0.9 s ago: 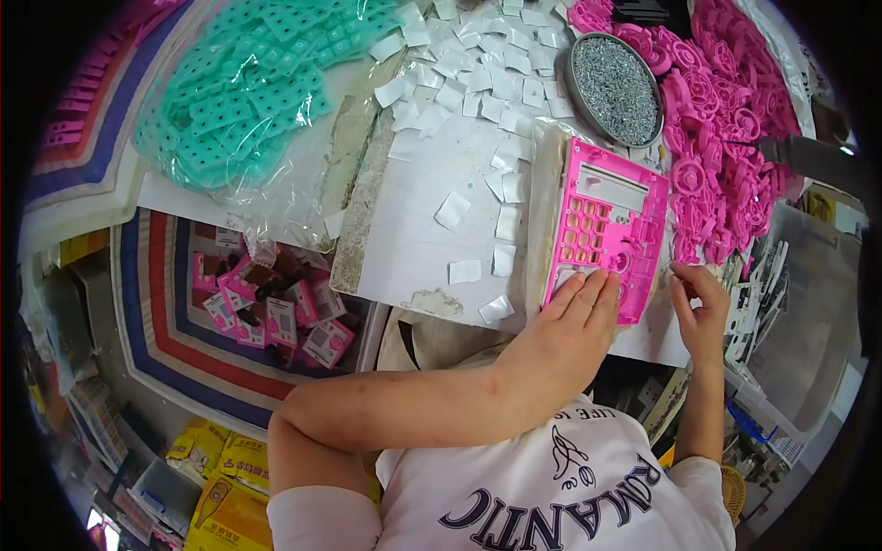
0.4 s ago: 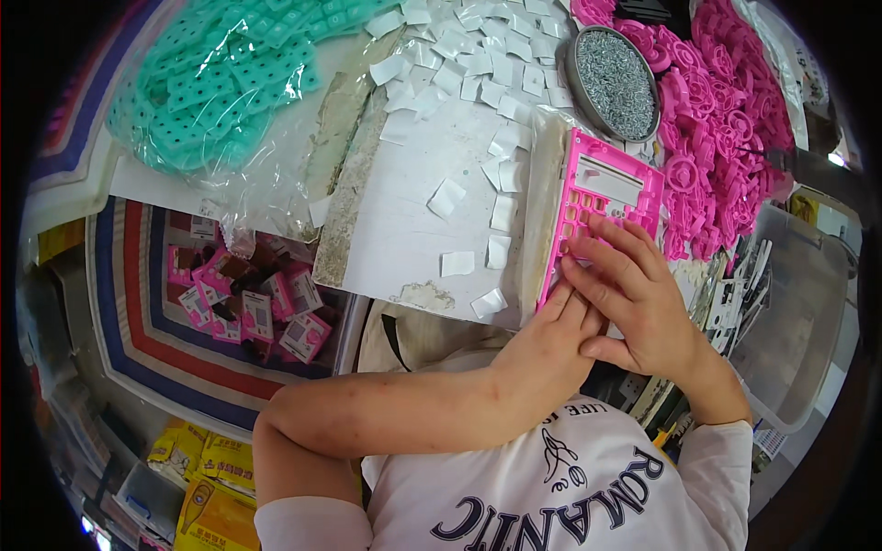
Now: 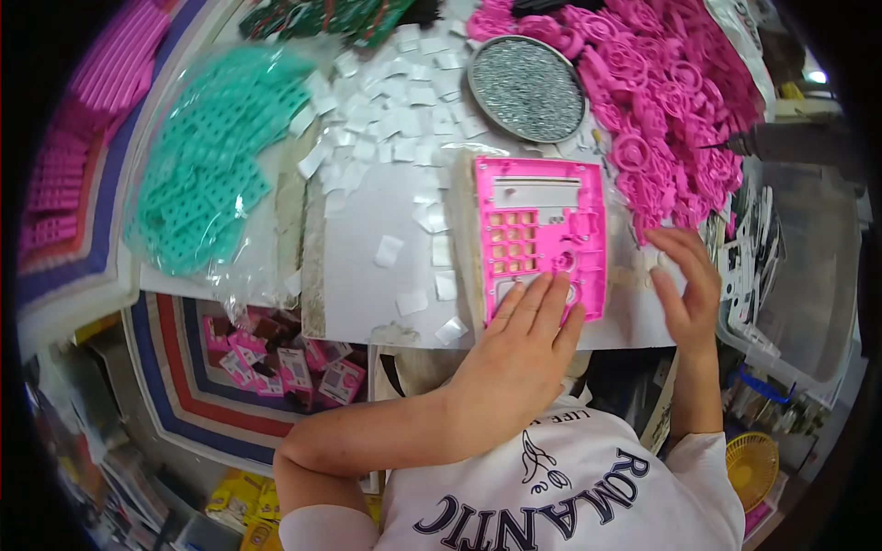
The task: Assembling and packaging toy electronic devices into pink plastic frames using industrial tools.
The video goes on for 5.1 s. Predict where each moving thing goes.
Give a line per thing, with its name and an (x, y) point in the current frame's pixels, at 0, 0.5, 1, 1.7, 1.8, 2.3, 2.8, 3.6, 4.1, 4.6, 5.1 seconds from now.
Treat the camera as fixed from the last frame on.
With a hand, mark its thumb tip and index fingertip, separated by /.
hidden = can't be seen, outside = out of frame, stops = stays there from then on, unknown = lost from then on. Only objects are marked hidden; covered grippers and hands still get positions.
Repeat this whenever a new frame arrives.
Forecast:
small white plastic gear disc: hidden (617, 278) (592, 329) (576, 340) (576, 326) (569, 260) stops
gray electric screwdriver: (799, 143) (799, 143) (799, 143) (799, 143) (799, 143) (799, 143) (785, 145) (762, 149) (775, 296) (775, 293) (774, 282)
small silver screw: hidden hidden hidden hidden hidden hidden hidden hidden (581, 295) (678, 266) (689, 259)
left hand: (556, 380)/(580, 308) (521, 333)/(545, 284) (577, 352)/(580, 337) (568, 343)/(566, 345) (563, 336)/(563, 347) (530, 317)/(527, 276) (571, 190)/(569, 169) (564, 101)/(545, 93) (568, 306)/(584, 290) (562, 309)/(574, 275) (544, 300)/(562, 271)
right hand: (649, 281)/(648, 243) (617, 295)/(622, 274) (583, 357)/(597, 322) (575, 349)/(593, 324) (580, 350)/(594, 326) (575, 258)/(587, 256) (573, 257)/(588, 255) (803, 195)/(778, 101) (761, 355)/(773, 265) (763, 335)/(770, 247) (749, 333)/(760, 247)

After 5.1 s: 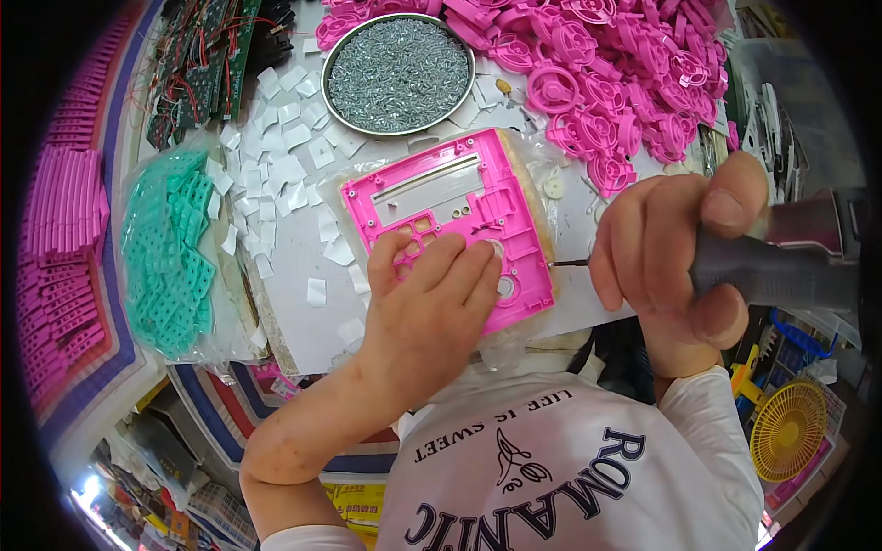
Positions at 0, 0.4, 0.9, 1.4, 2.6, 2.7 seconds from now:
gray electric screwdriver: (758, 264) (689, 261) (756, 202) (738, 193) outside outside
teal rubber keypad: hidden hidden hidden (205, 223) (421, 253) (421, 252)
left hand: (483, 297)/(492, 262) (469, 290)/(480, 274) (410, 270)/(409, 240) (205, 240)/(192, 224) (359, 351)/(334, 316) (359, 351)/(335, 316)
right hand: (702, 367)/(711, 206) (505, 298)/(520, 229) (676, 258)/(649, 88) (688, 260)/(648, 60) (418, 238)/(418, 212) (419, 240)/(418, 215)

